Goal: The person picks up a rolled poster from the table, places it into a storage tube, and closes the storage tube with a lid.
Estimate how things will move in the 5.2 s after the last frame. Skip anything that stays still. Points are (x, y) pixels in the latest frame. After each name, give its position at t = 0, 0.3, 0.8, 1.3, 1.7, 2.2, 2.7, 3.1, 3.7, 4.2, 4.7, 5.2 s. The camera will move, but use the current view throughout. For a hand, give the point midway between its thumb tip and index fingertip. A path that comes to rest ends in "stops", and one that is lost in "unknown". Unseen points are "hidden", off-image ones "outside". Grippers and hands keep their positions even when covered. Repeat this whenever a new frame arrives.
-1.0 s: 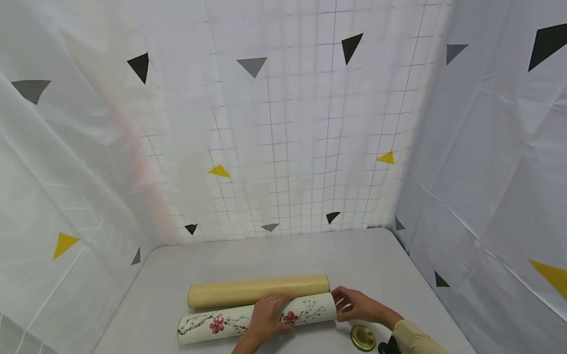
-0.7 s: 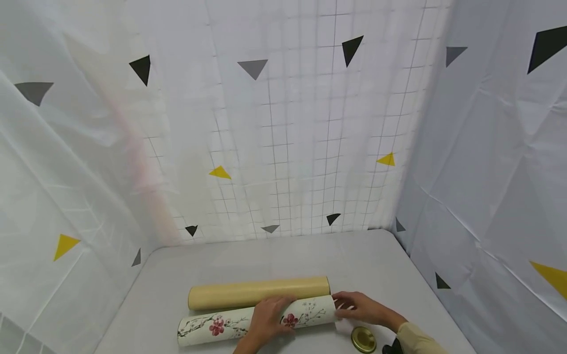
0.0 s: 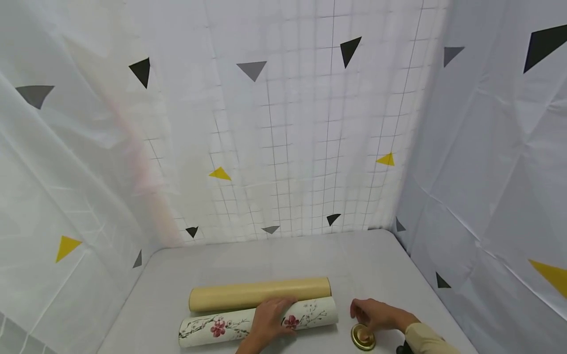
round gold metal lid: (362, 337) (361, 329) (356, 321) (352, 311) (351, 306) (352, 304) (344, 311) (344, 313) hidden hidden hidden hidden
right hand: (362, 327) (360, 319) (358, 322) (355, 313) (352, 308) (348, 299) (344, 298) (342, 298) (337, 303) stops

